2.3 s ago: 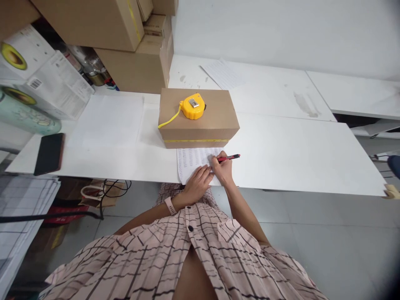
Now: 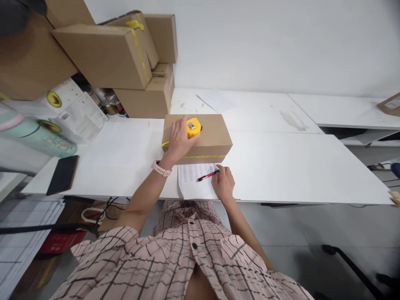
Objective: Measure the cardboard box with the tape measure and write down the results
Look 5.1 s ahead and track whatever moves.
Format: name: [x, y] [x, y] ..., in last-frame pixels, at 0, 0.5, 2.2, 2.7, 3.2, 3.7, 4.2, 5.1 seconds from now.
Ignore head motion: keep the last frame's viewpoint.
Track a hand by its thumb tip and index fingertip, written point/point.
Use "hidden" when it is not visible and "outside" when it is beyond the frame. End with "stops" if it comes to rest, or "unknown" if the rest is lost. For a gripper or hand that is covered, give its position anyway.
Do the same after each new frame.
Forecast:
yellow tape measure: [193, 127] [205, 149] [148, 122] [151, 126] [154, 127] [198, 185] [203, 178] [152, 138]
left hand: [197, 134]/[191, 118] [209, 148]/[205, 136] [146, 116]/[151, 118] [149, 119]/[152, 122] unknown
right hand: [219, 174]/[216, 166] [230, 144]/[217, 146] [230, 117]/[234, 118] [222, 125]/[226, 126] [220, 125]/[225, 131] [202, 105]/[204, 111] [194, 112]/[197, 118] [217, 112]/[216, 114]

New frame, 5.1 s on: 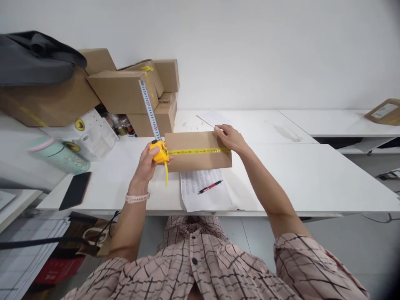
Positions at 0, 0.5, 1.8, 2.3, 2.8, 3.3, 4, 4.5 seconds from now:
yellow tape measure: [159, 152] [200, 189] [190, 193] [162, 173] [159, 176] [194, 227] [194, 181] [196, 180]
red and black pen: [210, 187] [210, 187] [210, 187] [210, 187] [210, 187] [210, 187] [210, 184] [249, 174]
left hand: [161, 148]/[161, 145] [205, 189]/[200, 179] [198, 200]/[190, 182] [161, 172]/[161, 165] [172, 182]/[159, 169] [200, 242]/[202, 214] [196, 190]/[195, 172] [202, 190]/[204, 180]
right hand: [214, 128]/[214, 130] [211, 119]/[209, 130] [208, 117]/[209, 131] [221, 134]/[223, 135] [224, 149]/[223, 150] [276, 165]/[259, 172] [221, 181]/[216, 181] [238, 179]/[238, 179]

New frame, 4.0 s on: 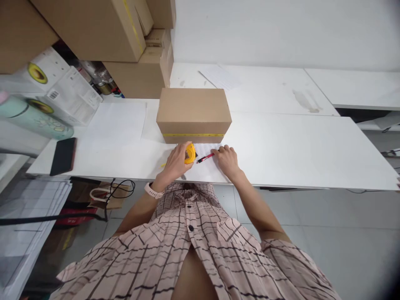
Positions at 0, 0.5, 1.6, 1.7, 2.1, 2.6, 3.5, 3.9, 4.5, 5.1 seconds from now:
red and black pen: [207, 157] [252, 148] [227, 150] stops
left hand: [191, 162]/[191, 144] [198, 163]/[200, 152] [217, 183]/[219, 166] stops
right hand: [219, 154]/[213, 154] [238, 153]/[238, 153] [216, 153]/[220, 156] stops

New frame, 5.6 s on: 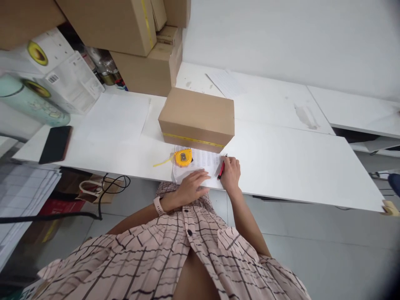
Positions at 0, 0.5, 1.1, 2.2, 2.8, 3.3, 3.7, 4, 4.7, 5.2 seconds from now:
brown cardboard box with yellow tape: [197, 119] [197, 119] [197, 119] [197, 119] [197, 119] [197, 119] [197, 119] [197, 119] [195, 120] [201, 110]
yellow tape measure: [183, 157] [190, 161] [151, 97] [143, 93] [186, 169] [186, 161] [179, 159] [181, 157] [147, 122] [183, 145]
red and black pen: [222, 168] [211, 163] stops
left hand: [207, 187]/[209, 177] [191, 169]/[190, 151] [149, 97]/[151, 88] [141, 82]/[145, 86] [181, 169]/[189, 163] [185, 154]/[193, 154] [178, 150]/[188, 153] [178, 151]/[187, 152] [149, 119]/[150, 113] [189, 152]/[183, 132]
right hand: [225, 165]/[222, 158] [213, 157]/[206, 155] [253, 107]/[250, 121] [222, 109]/[224, 120] [204, 84]/[203, 94] [200, 89]/[201, 99] [200, 89]/[200, 99] [202, 82]/[201, 94] [225, 106]/[229, 99] [225, 84]/[217, 90]

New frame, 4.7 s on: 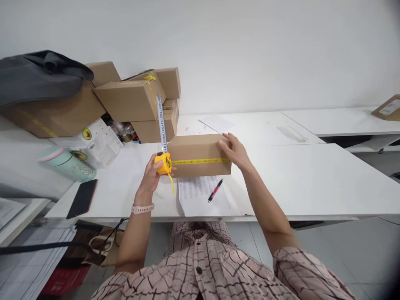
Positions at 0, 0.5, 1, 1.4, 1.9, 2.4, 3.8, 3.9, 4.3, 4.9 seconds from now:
brown cardboard box with yellow tape: [199, 156] [201, 148] [198, 146] [197, 145] [196, 145] [196, 146] [201, 162] stops
yellow tape measure: [163, 163] [193, 176] [213, 200] [214, 199] [215, 199] [215, 199] [202, 228] [202, 229] [205, 213] [194, 157]
left hand: [165, 161]/[164, 157] [198, 180]/[191, 166] [219, 203]/[212, 191] [222, 203]/[212, 190] [221, 204]/[212, 190] [221, 205]/[212, 191] [207, 247]/[205, 216] [208, 248]/[206, 216] [210, 228]/[199, 194] [202, 166]/[201, 154]
right hand: [219, 142]/[220, 136] [215, 128]/[210, 132] [213, 120]/[210, 133] [207, 124]/[210, 133] [207, 124]/[210, 132] [207, 124]/[210, 132] [257, 143]/[242, 143] [259, 147]/[247, 150] [218, 194]/[213, 191] [210, 197]/[208, 193]

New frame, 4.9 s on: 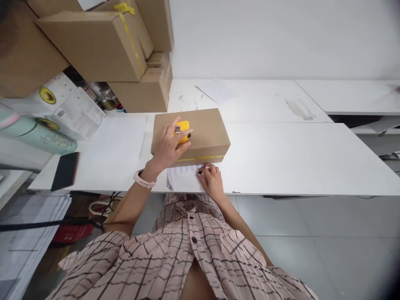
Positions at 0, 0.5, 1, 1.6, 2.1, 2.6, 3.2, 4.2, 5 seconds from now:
brown cardboard box with yellow tape: [191, 137] [186, 130] stops
yellow tape measure: [182, 132] [173, 128] [181, 124] stops
red and black pen: [206, 167] [207, 163] [212, 165] [224, 172] [256, 165] [215, 163] [222, 161] stops
left hand: [192, 143]/[191, 129] [189, 148]/[183, 127] [191, 144]/[187, 123] [193, 141]/[189, 120] [215, 197]/[215, 176] [212, 192]/[215, 175] stops
right hand: [199, 174]/[198, 170] [200, 174]/[199, 171] [208, 172]/[207, 173] [225, 179]/[223, 171] [261, 171]/[249, 165] [213, 158]/[209, 160] [210, 160]/[215, 166] stops

